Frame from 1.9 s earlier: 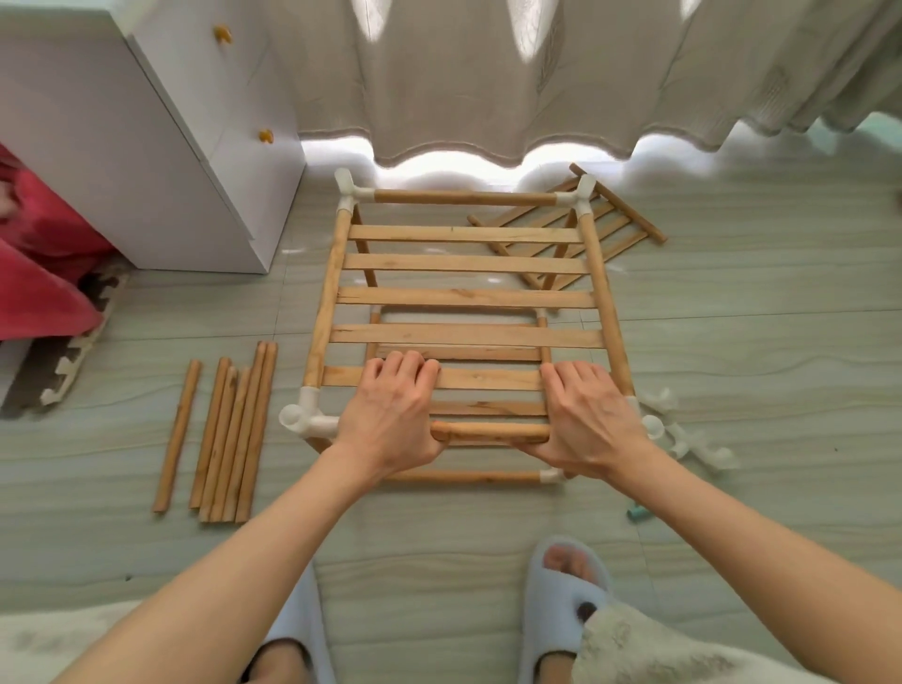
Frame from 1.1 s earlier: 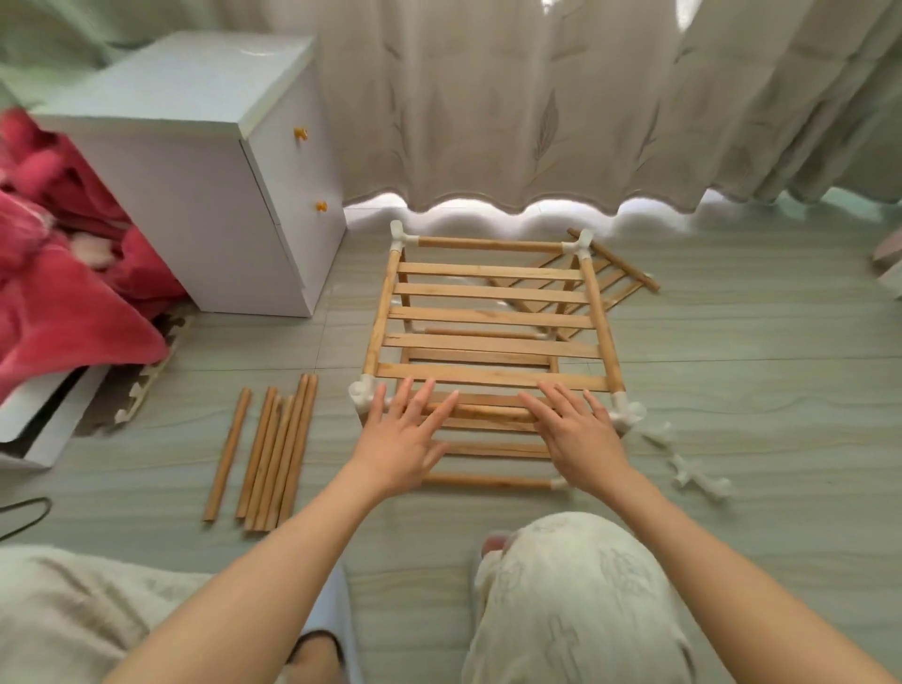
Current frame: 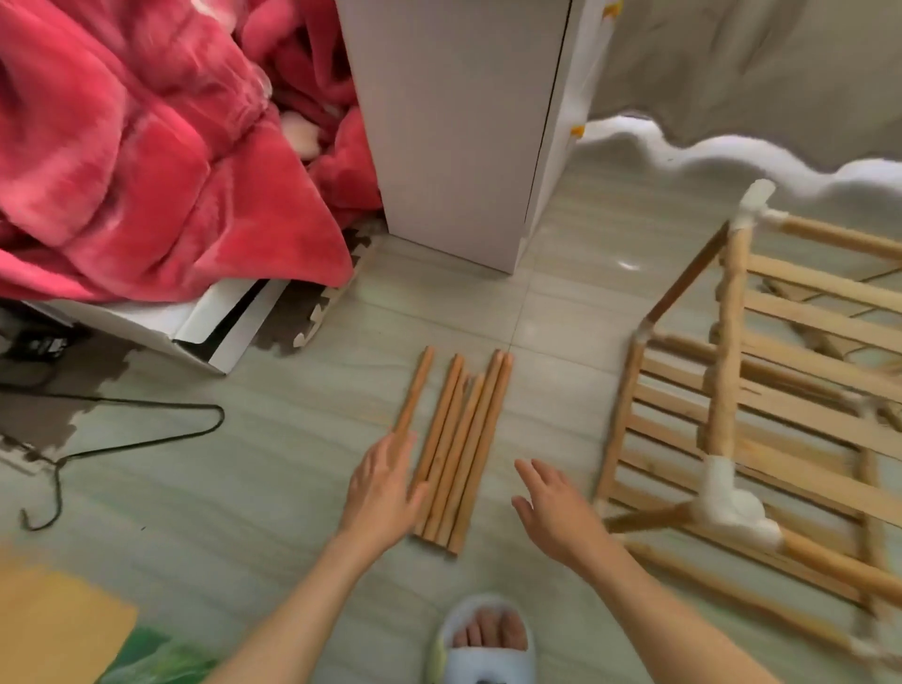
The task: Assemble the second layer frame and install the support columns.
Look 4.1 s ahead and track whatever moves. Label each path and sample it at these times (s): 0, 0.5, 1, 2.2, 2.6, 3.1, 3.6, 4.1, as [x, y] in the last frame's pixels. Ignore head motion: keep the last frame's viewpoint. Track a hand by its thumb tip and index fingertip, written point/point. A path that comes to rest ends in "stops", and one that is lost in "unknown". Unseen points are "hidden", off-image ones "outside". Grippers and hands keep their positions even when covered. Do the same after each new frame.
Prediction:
wooden rod: [410, 402] [419, 398] [429, 420] outside outside [850, 346] [875, 359] [864, 397]
wooden rod: [438, 420] [438, 420] [442, 423] outside outside outside outside outside
wooden rod: [444, 444] [444, 444] [451, 427] outside outside outside outside outside
wooden rod: [454, 454] [454, 454] [463, 430] outside outside outside outside outside
left hand: [427, 484]/[410, 444] [448, 469]/[412, 415] [440, 474]/[408, 435] unknown
right hand: [514, 493]/[516, 454] [511, 540]/[521, 482] [510, 521]/[521, 469] unknown

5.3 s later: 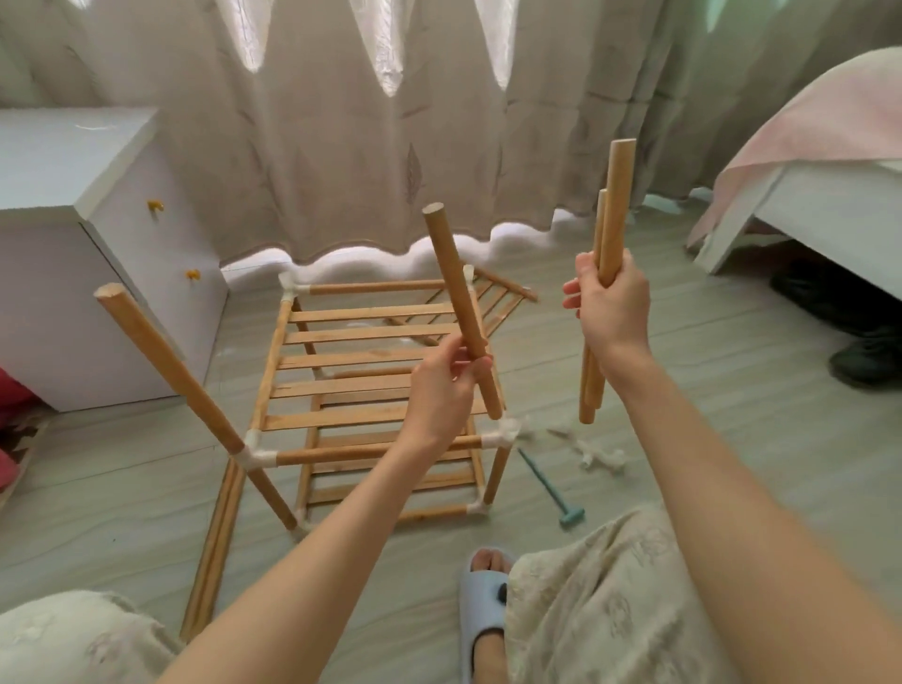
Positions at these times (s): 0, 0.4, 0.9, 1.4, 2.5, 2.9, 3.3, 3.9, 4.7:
wooden slatted rack frame: [378, 392] [378, 392] [378, 392] [378, 392] [314, 369] [320, 368] [345, 375] [365, 378] [362, 378]
wooden rod: [172, 369] [172, 369] [172, 369] [172, 369] [72, 238] [90, 227] [203, 201] [240, 199] [240, 199]
wooden rod: [462, 310] [506, 331] [549, 337] [540, 351] [145, 394] [137, 403] [117, 380] [124, 361] [124, 361]
wooden rod: [593, 317] [615, 313] [614, 317] [619, 320] [501, 374] [489, 340] [511, 302] [514, 316] [496, 336]
wooden rod: [609, 268] [632, 273] [632, 279] [634, 286] [482, 341] [515, 296] [559, 260] [555, 279] [527, 308]
left hand: [485, 357]/[492, 343] [518, 373]/[523, 357] [537, 387]/[542, 376] [522, 400]/[533, 392] [283, 437]/[271, 421] [370, 410]/[360, 371] [378, 430]/[381, 417] stops
right hand: [587, 245]/[580, 257] [613, 250]/[604, 258] [611, 257]/[600, 264] [612, 264]/[604, 272] [454, 324]/[453, 335] [481, 288]/[484, 313] [525, 249]/[526, 274] [515, 282]/[517, 297] [483, 324]/[492, 334]

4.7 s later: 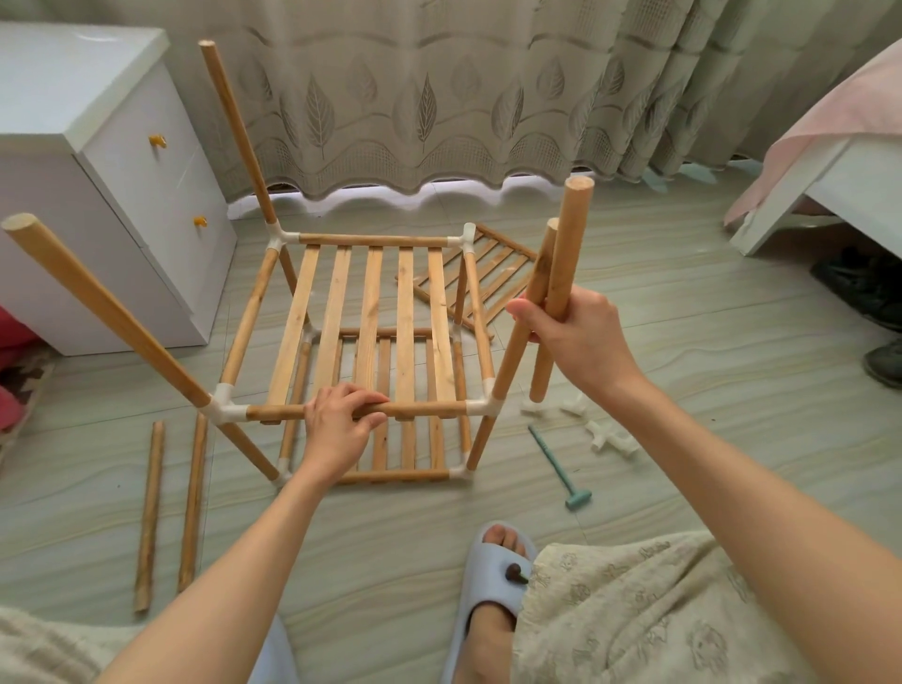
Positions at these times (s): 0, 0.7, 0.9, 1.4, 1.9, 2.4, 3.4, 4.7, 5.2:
wooden slatted rack frame: [369, 346] [366, 355] [379, 369] [373, 368] [366, 369] [373, 363] [371, 359] [332, 309] [321, 311]
wooden rod: [240, 134] [309, 125] [374, 131] [366, 142] [467, 159] [480, 157] [480, 157] [405, 106] [391, 159]
wooden rod: [113, 313] [112, 256] [140, 216] [128, 200] [216, 151] [228, 148] [228, 148] [190, 109] [217, 112]
wooden rod: [524, 313] [460, 361] [366, 395] [309, 390] [136, 343] [125, 349] [125, 349] [121, 265] [428, 280]
wooden rod: [560, 282] [525, 374] [492, 410] [385, 442] [485, 347] [603, 341] [537, 340] [460, 209] hidden
left hand: [382, 404]/[386, 391] [398, 460]/[385, 414] [348, 456]/[326, 402] [339, 474]/[342, 458] [315, 485]/[317, 431] [357, 461]/[369, 404] [372, 434]/[371, 419] [341, 337]/[341, 327] [488, 404]/[495, 377]
right hand: [508, 297]/[516, 309] [470, 367]/[467, 362] [461, 391]/[457, 384] [420, 431]/[402, 432] [473, 306]/[479, 344] [560, 324]/[561, 339] [514, 369]/[525, 358] [452, 250]/[448, 255] [538, 346]/[539, 334]

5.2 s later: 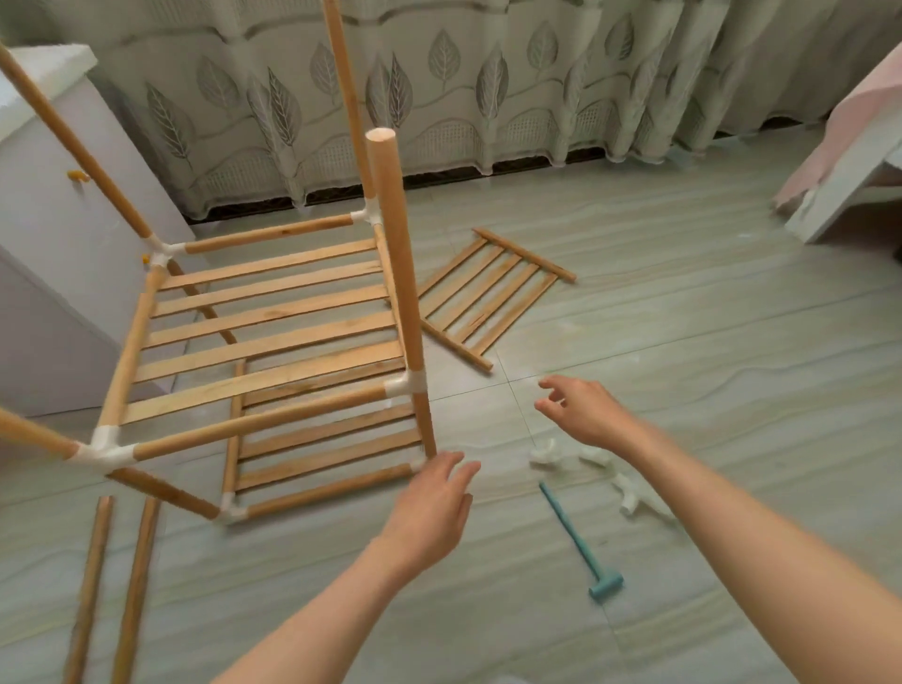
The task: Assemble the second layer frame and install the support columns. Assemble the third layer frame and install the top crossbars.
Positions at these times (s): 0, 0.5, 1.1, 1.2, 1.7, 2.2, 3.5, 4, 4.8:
slatted wooden shelf panel: [486, 296] [486, 296] [489, 296] [492, 297] [520, 348] [545, 387] [697, 22] hidden outside
white plastic corner connector: [544, 454] [544, 454] [544, 454] [544, 454] [563, 486] [585, 523] outside outside [438, 49]
left hand: [470, 482]/[480, 443] [474, 504]/[494, 456] [472, 499]/[493, 449] [472, 499]/[493, 449] [481, 505]/[491, 470] [516, 487]/[536, 453] outside unknown
right hand: [535, 399]/[538, 380] [497, 369]/[503, 356] [489, 366]/[490, 361] [496, 369]/[497, 364] [542, 436]/[540, 431] [578, 519]/[608, 497] outside unknown

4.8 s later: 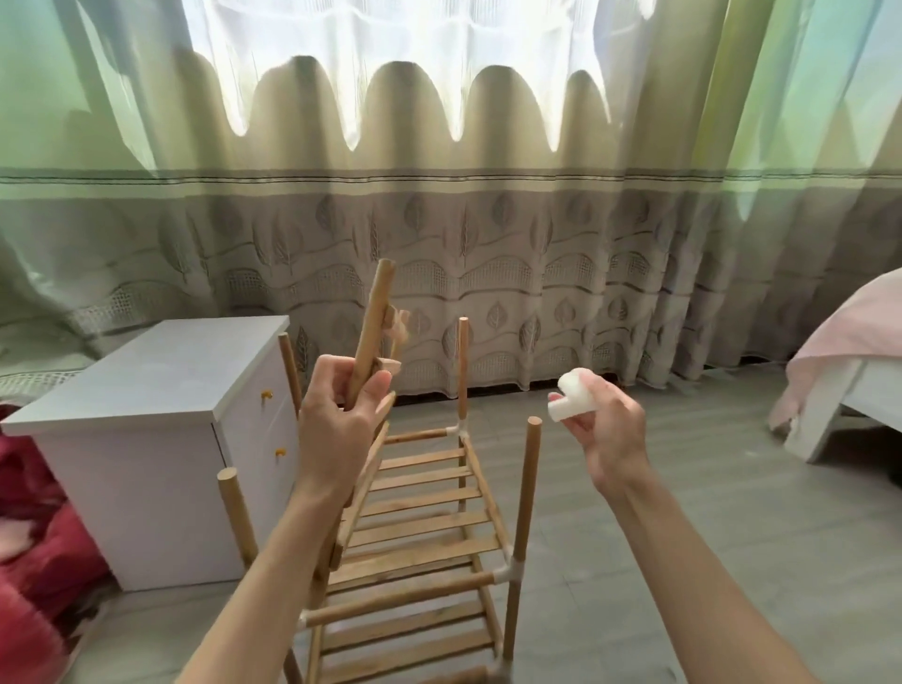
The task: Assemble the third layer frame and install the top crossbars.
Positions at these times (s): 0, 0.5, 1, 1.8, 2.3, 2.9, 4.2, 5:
slatted wooden shelf panel: [369, 409] [378, 428] [386, 421] [408, 427] [410, 429] [410, 431] [405, 422] [386, 404]
white plastic corner connector: [572, 396] [563, 399] [542, 391] [546, 406] [533, 402] [529, 409] stops
left hand: [384, 368]/[375, 374] [392, 377]/[384, 381] [396, 378]/[389, 377] [411, 377]/[404, 377] [417, 382]/[410, 380] [414, 380]/[407, 377] [388, 353]/[388, 357] [371, 333]/[371, 333]
right hand: [580, 370]/[573, 374] [562, 367]/[559, 368] [535, 377]/[554, 367] [533, 379]/[545, 378] [518, 391]/[537, 372] [513, 420]/[528, 383] [514, 416]/[539, 385] [429, 410]/[422, 406]

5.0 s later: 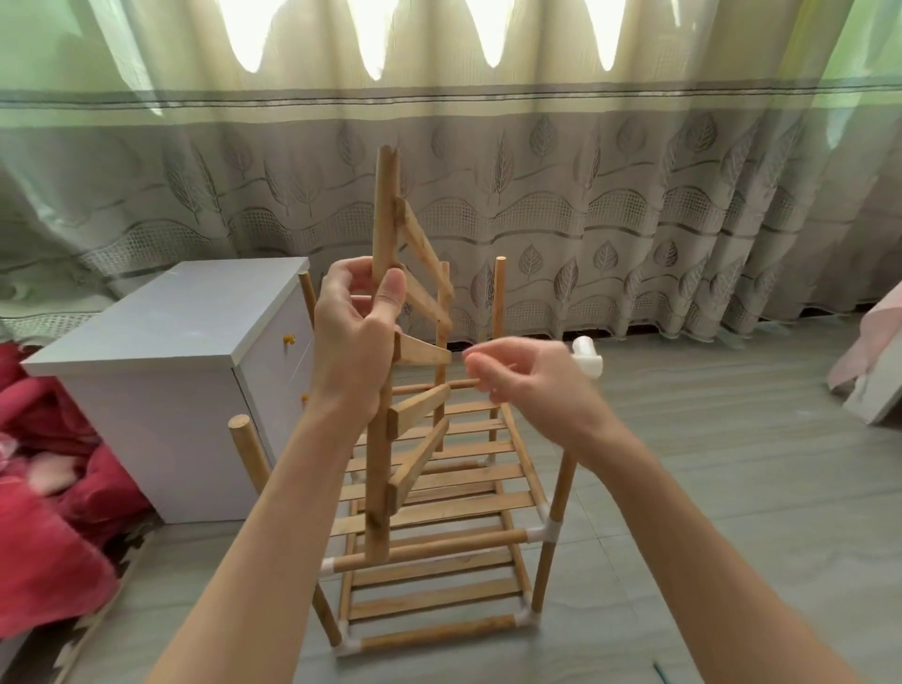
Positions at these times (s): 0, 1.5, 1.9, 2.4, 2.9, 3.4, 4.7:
slatted wooden shelf panel: [413, 350] [413, 296] [402, 324] [387, 378] [402, 351] [368, 337] [395, 356]
white plastic corner connector: [585, 358] hidden hidden hidden hidden [571, 369] [624, 446]
left hand: [394, 262]/[394, 262] [523, 397]/[506, 366] [527, 379]/[516, 343] [506, 359]/[509, 339] [514, 358]/[505, 346] [493, 347]/[478, 326] [562, 375]/[538, 362]
right hand: [465, 358]/[455, 353] [570, 319]/[536, 328] [568, 308]/[542, 317] [532, 322]/[519, 331] [537, 308]/[547, 288] [590, 353]/[559, 399] [642, 451]/[603, 474]

